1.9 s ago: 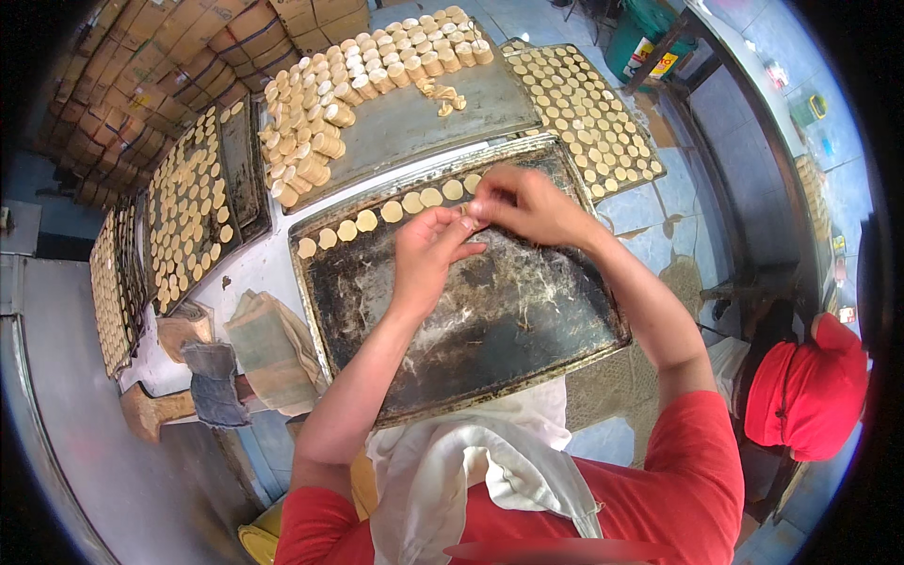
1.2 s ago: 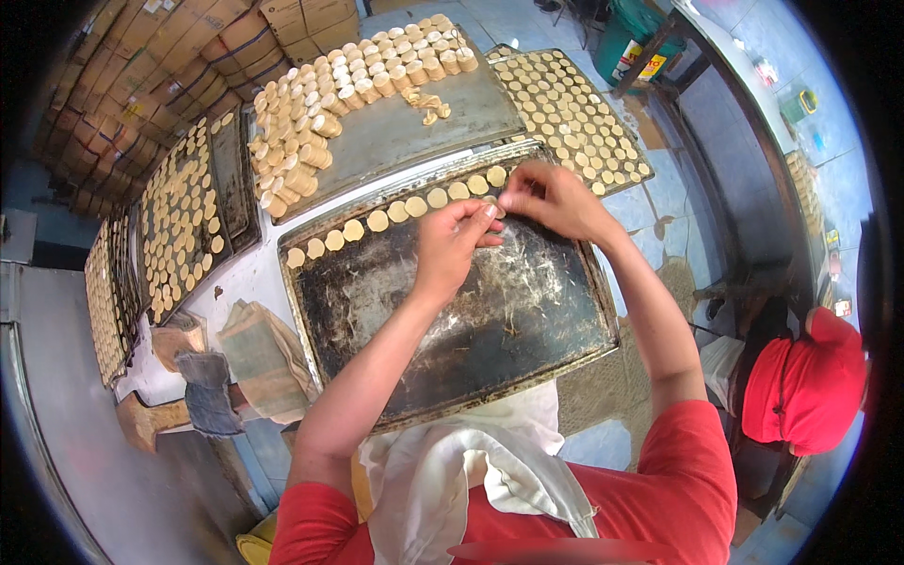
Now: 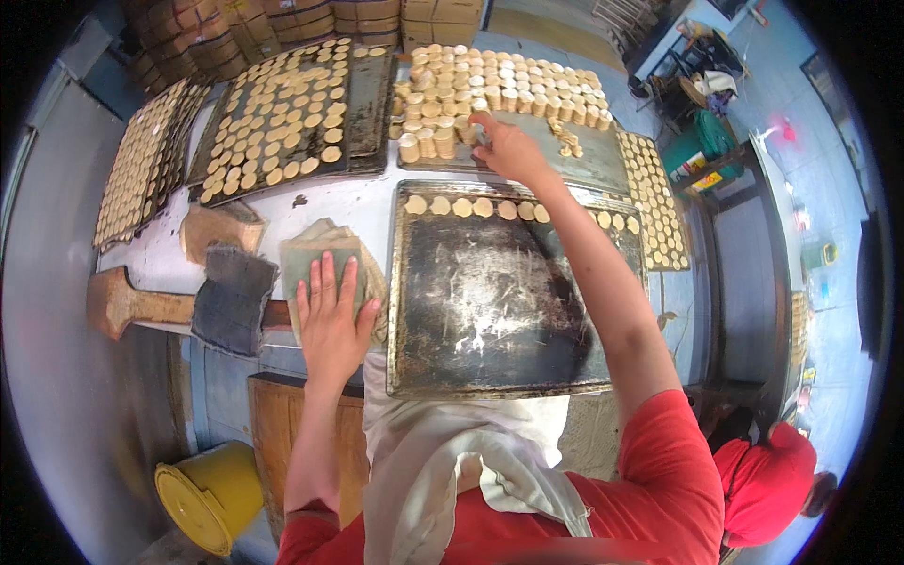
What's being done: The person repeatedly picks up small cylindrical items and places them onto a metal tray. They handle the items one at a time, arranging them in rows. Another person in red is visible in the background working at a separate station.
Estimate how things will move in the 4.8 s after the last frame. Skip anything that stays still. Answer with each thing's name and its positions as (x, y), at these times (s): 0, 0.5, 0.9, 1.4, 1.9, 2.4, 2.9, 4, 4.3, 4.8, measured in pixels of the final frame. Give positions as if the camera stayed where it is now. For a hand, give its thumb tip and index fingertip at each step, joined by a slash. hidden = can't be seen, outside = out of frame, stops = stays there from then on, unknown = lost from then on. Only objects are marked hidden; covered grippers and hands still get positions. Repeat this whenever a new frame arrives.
stack of dough discs: (469, 130) (467, 139) (392, 254) (380, 253) (397, 255) (403, 262) (381, 260) (433, 254) (442, 252) (467, 258)
left hand: (373, 302)/(349, 262) (405, 283)/(379, 245) (404, 258)/(402, 233) (394, 259)/(393, 238) (403, 249)/(409, 248) (404, 250)/(414, 251) (374, 245)/(391, 241) (446, 261)/(442, 239) (454, 259)/(451, 237) (461, 256)/(465, 255)
right hand: (476, 149)/(478, 127) (470, 156)/(470, 125) (410, 262)/(400, 239) (419, 242)/(420, 242) (421, 246)/(419, 248) (422, 253)/(428, 248) (421, 268)/(424, 251) (460, 243)/(467, 242) (491, 229)/(494, 227) (490, 237)/(496, 235)

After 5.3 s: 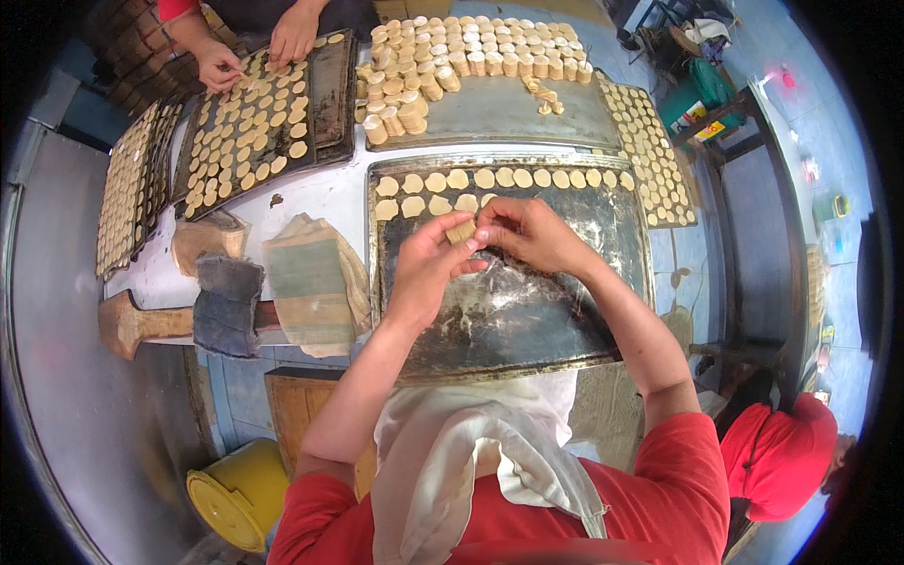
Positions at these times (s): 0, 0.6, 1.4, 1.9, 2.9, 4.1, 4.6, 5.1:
stack of dough discs: (460, 232) (479, 227) (525, 222) (542, 215) (583, 223) (407, 291) (386, 286) (398, 268)
left hand: (472, 238)/(471, 215) (492, 235)/(488, 210) (536, 231)/(530, 208) (553, 227)/(548, 205) (590, 233)/(587, 205) (401, 296)/(418, 290) (377, 287)/(390, 277) (398, 271)/(395, 270)
right hand: (486, 225)/(488, 225) (509, 213)/(520, 215) (544, 232)/(543, 231) (571, 209)/(574, 210) (599, 221)/(597, 224) (477, 242)/(476, 238) (402, 239)/(417, 236) (411, 254)/(419, 254)

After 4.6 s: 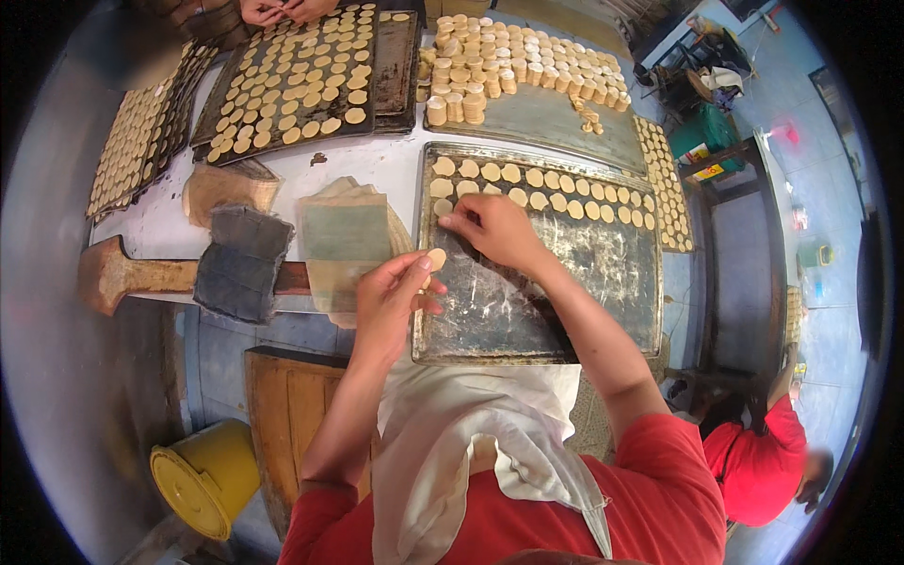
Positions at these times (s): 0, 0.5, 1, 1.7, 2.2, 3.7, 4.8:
stack of dough discs: (432, 263) (446, 246) (462, 244) (491, 237) hidden hidden hidden
stack of dough discs: (475, 109) (475, 109) (475, 109) (475, 109) (475, 109) (516, 258) (561, 249)
left hand: (426, 261)/(434, 255) (448, 249)/(443, 248) (463, 248)/(462, 252) (491, 244)/(491, 253) (530, 253)/(537, 251) (531, 268)/(533, 243) (574, 258)/(572, 236)
right hand: (449, 220)/(461, 221) (461, 235)/(465, 236) (486, 231)/(493, 234) (509, 232)/(506, 234) (544, 220)/(556, 224) (541, 267)/(540, 264) (600, 234)/(605, 234)

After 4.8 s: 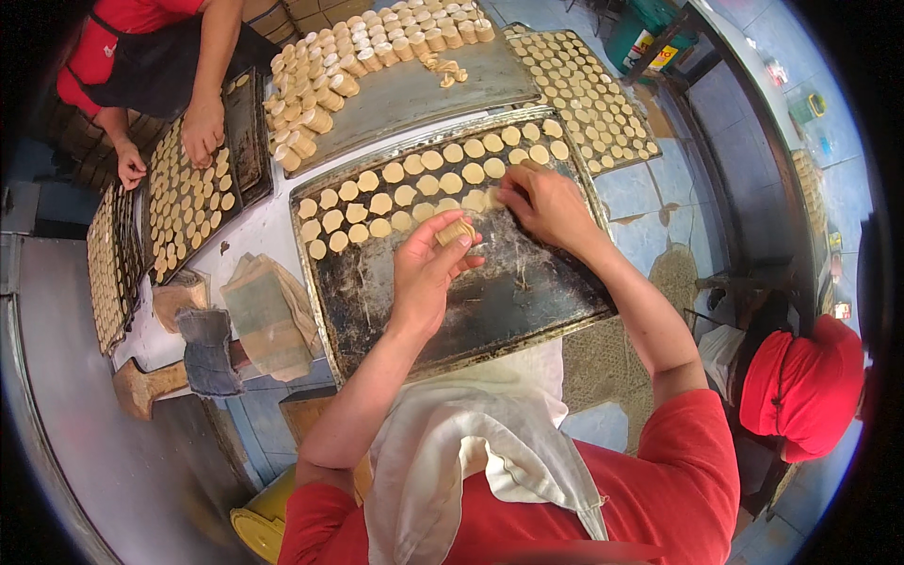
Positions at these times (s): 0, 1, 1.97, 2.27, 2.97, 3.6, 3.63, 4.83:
stack of dough discs: (453, 233) (509, 214) (347, 303) (327, 304) (352, 290) (370, 292) (374, 289) (435, 263)
left hand: (466, 238)/(463, 213) (526, 221)/(522, 197) (352, 309)/(346, 280) (332, 310)/(326, 287) (361, 299)/(357, 274) (377, 300)/(372, 274) (377, 300)/(372, 273) (437, 270)/(436, 273)
right hand: (503, 192)/(512, 189) (553, 189)/(556, 189) (383, 267)/(390, 260) (334, 271)/(350, 264) (365, 250)/(377, 253) (383, 274)/(390, 268) (386, 268)/(395, 261) (468, 237)/(473, 234)

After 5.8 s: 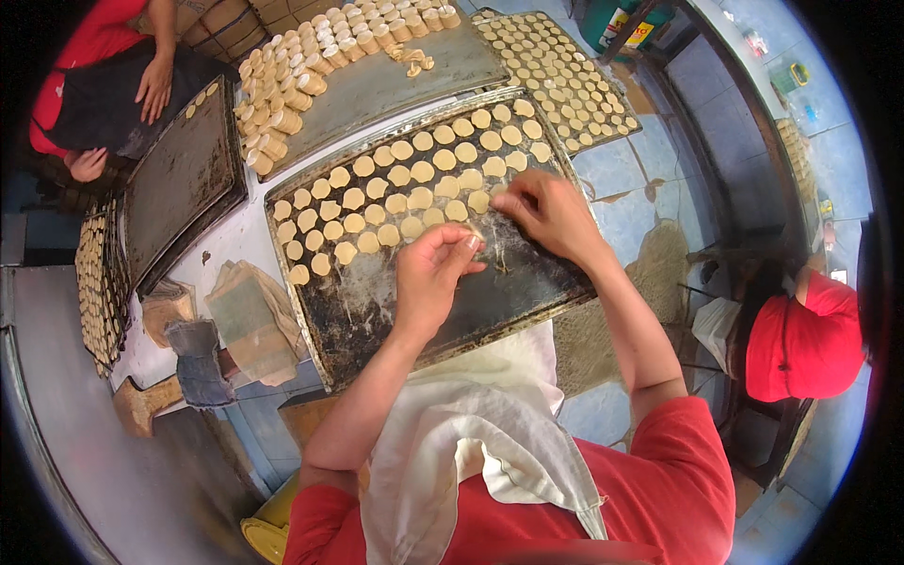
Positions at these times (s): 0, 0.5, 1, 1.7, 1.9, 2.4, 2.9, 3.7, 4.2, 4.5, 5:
stack of dough discs: (273, 148) (273, 148) (273, 148) (303, 329) (309, 329) (304, 338) (327, 327) (361, 311) (388, 301) (404, 292) (444, 277)
left hand: (471, 240)/(479, 233) (423, 282)/(418, 251) (295, 313)/(261, 293) (307, 338)/(298, 306) (313, 338)/(304, 308) (319, 340)/(309, 313) (339, 331)/(332, 304) (374, 316)/(368, 285) (399, 309)/(398, 274) (415, 300)/(412, 265) (455, 284)/(454, 255)
right hand: (502, 208)/(506, 205) (527, 188)/(555, 193) (333, 165)/(336, 138) (313, 331)/(296, 305) (332, 330)/(333, 316) (327, 335)/(336, 327) (348, 312)/(362, 304) (399, 275)/(405, 273) (421, 285)/(426, 282) (436, 282)/(442, 280) (482, 244)/(488, 238)

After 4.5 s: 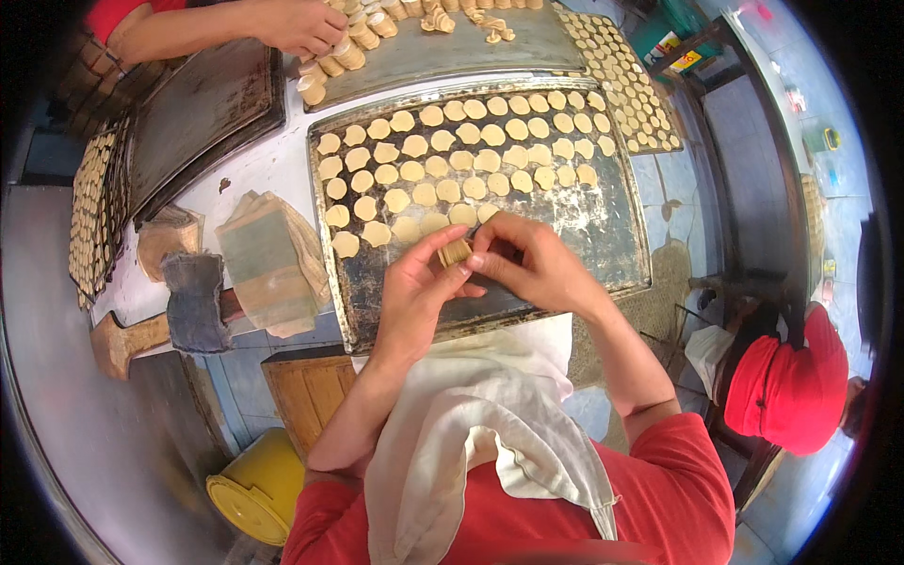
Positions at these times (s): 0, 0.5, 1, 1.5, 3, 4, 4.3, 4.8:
stack of dough discs: (455, 253) (501, 244) (519, 236) (507, 239) (519, 232) (577, 228) (580, 221) (577, 207)
left hand: (466, 264)/(465, 227) (511, 255)/(510, 225) (525, 247)/(526, 218) (514, 250)/(515, 221) (524, 242)/(527, 213) (579, 239)/(581, 220) (581, 229)/(577, 230) (572, 216)/(573, 215)
right hand: (489, 250)/(494, 248) (540, 221)/(545, 216) (558, 216)/(567, 212) (550, 233)/(554, 221) (542, 233)/(546, 229) (600, 224)/(602, 223) (600, 220)/(601, 220) (597, 195)/(599, 196)

